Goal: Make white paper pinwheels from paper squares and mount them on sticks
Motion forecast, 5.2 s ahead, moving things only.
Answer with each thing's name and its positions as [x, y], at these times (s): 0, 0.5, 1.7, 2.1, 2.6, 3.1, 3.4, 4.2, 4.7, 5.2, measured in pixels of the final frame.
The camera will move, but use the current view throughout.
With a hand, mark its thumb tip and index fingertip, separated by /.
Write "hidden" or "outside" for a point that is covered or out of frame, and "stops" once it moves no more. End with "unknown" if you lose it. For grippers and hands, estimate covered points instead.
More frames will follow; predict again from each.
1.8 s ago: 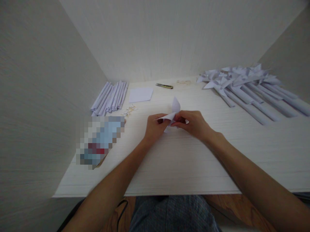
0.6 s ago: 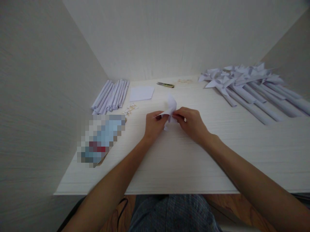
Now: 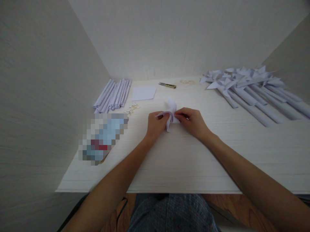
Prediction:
white paper pinwheel head: [171, 114] [171, 115] [173, 111] stops

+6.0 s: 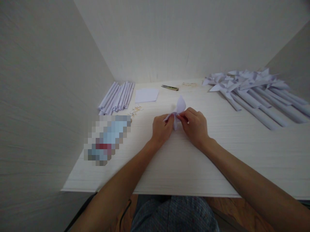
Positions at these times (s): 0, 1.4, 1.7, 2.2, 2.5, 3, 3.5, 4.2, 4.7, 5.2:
left hand: [173, 114]/[170, 126] [173, 114]/[171, 126] [171, 113]/[170, 124] [172, 114]/[170, 125] [172, 114]/[171, 125] [173, 114]/[172, 124] [174, 114]/[173, 125] [176, 116]/[179, 123] [176, 115]/[181, 120] [179, 116]/[181, 115]

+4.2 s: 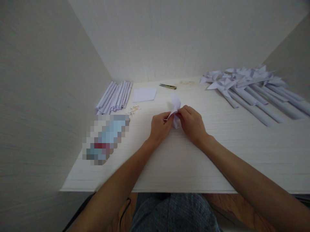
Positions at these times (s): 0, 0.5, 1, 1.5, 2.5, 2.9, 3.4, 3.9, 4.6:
left hand: [174, 114]/[177, 121] [173, 113]/[179, 118] [176, 114]/[179, 113] [177, 114]/[179, 116] [176, 113]/[176, 118] [177, 115]/[176, 119] [176, 115]/[177, 119] stops
right hand: [178, 113]/[176, 117] [179, 112]/[177, 116] [179, 112]/[176, 116] [179, 112]/[177, 117] [177, 117]/[178, 118] [177, 117]/[182, 119] [176, 119]/[177, 119] [176, 119]/[178, 120] [181, 115]/[179, 119]

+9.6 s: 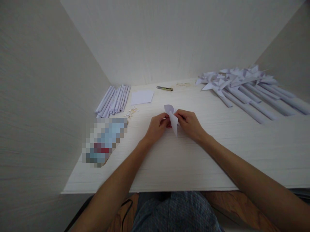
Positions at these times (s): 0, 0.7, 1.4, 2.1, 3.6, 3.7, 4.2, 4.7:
white paper pinwheel head: [172, 117] [173, 118] [170, 114] [171, 117] [168, 113] [168, 113] [167, 112] [170, 112]
right hand: [174, 115]/[175, 122] [175, 117]/[176, 123] [176, 112]/[177, 116] [175, 117]/[178, 121] [171, 121]/[171, 116] [171, 120]/[172, 115] [172, 118]/[170, 116] [174, 116]/[172, 113]

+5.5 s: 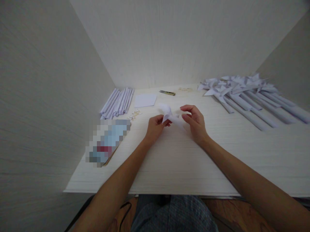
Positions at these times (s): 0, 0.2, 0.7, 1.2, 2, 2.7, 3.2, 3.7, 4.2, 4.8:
left hand: [171, 119]/[171, 122] [169, 119]/[172, 120] [171, 122]/[175, 123] [170, 119]/[172, 120] [165, 119]/[169, 122] [163, 118]/[169, 118] [163, 117]/[170, 119] [163, 118]/[170, 120] [166, 118]/[170, 117] [170, 120]/[173, 119]
right hand: [180, 116]/[181, 111] [175, 120]/[179, 112] [174, 122]/[178, 114] [173, 123]/[176, 114] [177, 122]/[181, 119] [172, 122]/[174, 122] [171, 123]/[172, 123] [172, 122]/[173, 123] [174, 120]/[181, 114] [170, 125]/[180, 113]

